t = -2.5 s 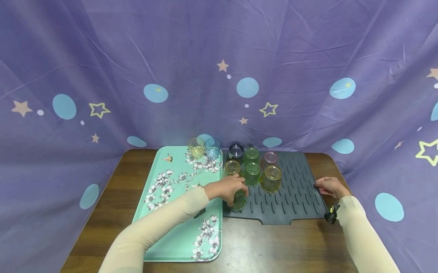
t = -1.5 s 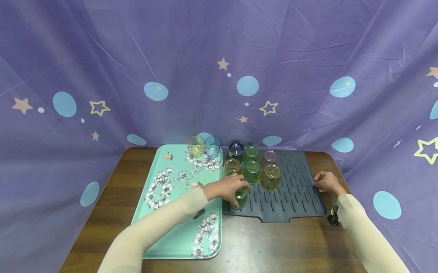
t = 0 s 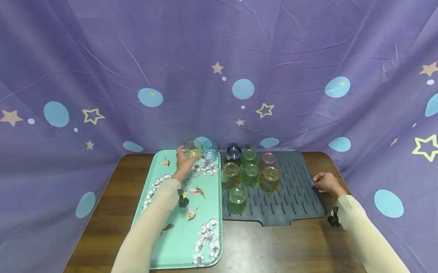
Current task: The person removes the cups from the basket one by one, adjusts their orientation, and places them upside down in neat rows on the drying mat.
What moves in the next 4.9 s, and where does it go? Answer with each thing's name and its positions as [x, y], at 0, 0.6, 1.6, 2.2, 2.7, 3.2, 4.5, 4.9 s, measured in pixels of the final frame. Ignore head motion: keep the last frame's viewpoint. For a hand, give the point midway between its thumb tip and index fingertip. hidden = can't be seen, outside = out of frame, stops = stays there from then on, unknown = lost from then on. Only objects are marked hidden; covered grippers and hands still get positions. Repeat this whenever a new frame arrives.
pale yellow glass cup: [194, 149] [194, 150] [184, 152] [182, 153] [185, 142] [202, 140] [262, 182] [262, 188]
left hand: [186, 150] [188, 151] [177, 150] [175, 150] [175, 141] [194, 138] [257, 181] [260, 186]

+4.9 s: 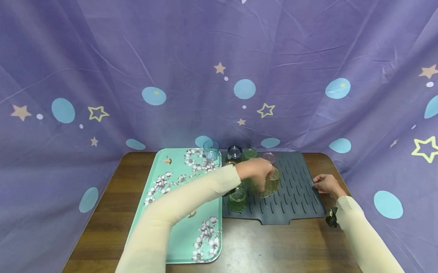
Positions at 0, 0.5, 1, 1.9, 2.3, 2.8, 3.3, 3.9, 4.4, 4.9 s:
pale yellow glass cup: [262, 187] [259, 193] [257, 194] [257, 197] [256, 196] stops
left hand: [260, 185] [258, 190] [255, 192] [254, 195] [253, 192] [254, 191] [259, 163] [211, 137] [201, 144] [203, 146]

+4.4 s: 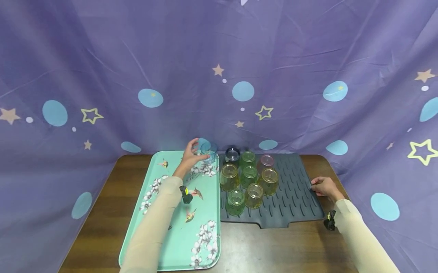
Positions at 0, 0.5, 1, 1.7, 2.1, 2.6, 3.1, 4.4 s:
light blue glass cup: [209, 152] [209, 152] [208, 154] [202, 154] [203, 154] [205, 153] [216, 152] [279, 189]
left hand: [198, 147] [201, 149] [202, 149] [195, 146] [198, 147] [200, 146] [210, 147] [276, 190]

